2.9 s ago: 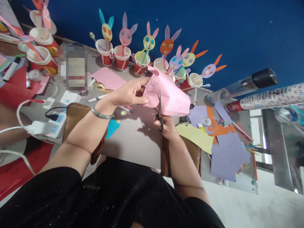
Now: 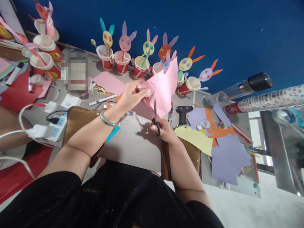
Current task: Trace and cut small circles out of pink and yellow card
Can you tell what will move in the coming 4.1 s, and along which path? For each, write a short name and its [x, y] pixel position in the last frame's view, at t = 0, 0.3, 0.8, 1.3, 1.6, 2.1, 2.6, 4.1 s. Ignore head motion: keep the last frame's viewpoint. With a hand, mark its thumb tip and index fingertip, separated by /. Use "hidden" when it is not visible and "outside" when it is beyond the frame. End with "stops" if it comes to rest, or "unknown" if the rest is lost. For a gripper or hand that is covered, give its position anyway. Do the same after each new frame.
pink card with traced circles: [161, 89] [160, 89] [160, 95] [162, 95] [162, 95] [163, 95] [161, 97] [159, 94]
left hand: [153, 90]/[148, 92] [153, 89]/[149, 89] [151, 97]/[149, 98] [152, 98]/[151, 98] [152, 98]/[151, 97] [152, 97]/[150, 97] [149, 96]/[147, 98] [151, 98]/[147, 99]

